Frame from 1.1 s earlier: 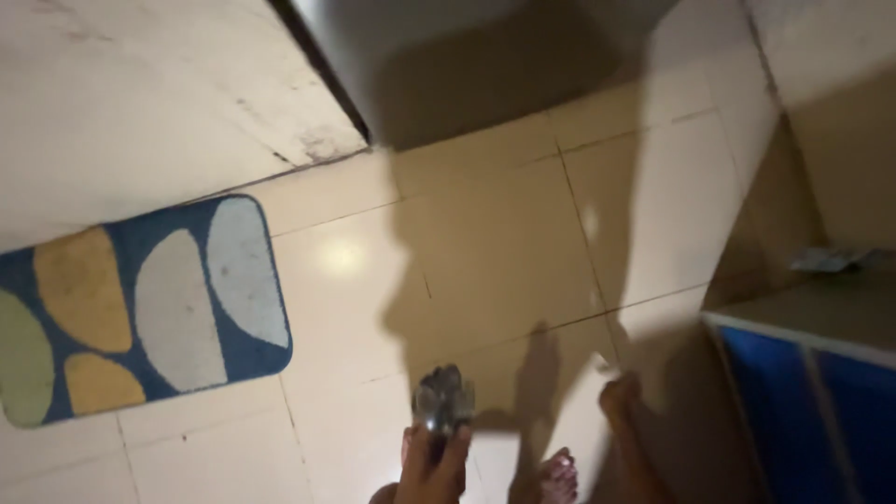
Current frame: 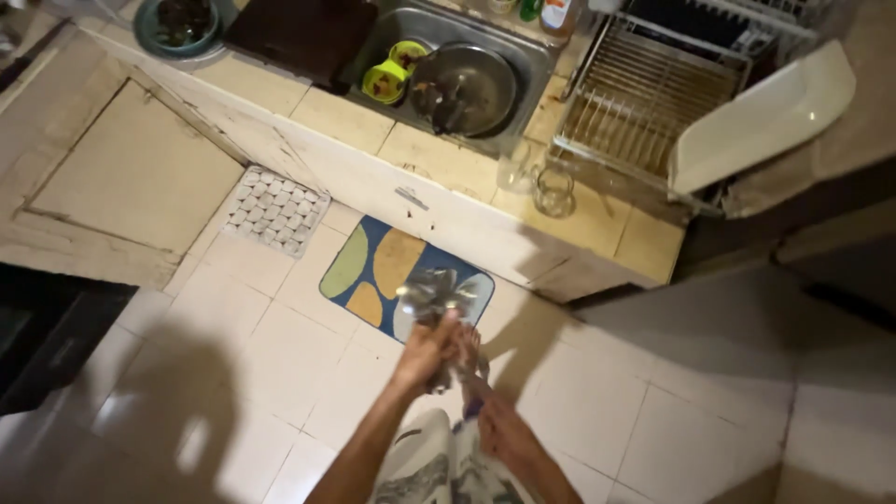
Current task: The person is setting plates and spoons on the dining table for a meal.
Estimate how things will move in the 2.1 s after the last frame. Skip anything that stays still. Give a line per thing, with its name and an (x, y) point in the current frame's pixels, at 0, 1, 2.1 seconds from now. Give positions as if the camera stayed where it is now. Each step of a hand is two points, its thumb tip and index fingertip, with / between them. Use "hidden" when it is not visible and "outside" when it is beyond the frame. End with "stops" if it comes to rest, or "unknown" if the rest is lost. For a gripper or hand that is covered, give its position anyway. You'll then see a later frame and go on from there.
bunch of metal spoons and forks: (435, 305) (301, 130) (413, 87)
left hand: (452, 313)/(455, 332) (317, 134)/(325, 142) (425, 93)/(429, 113)
right hand: (490, 397)/(471, 400) (436, 85)/(440, 95) outside

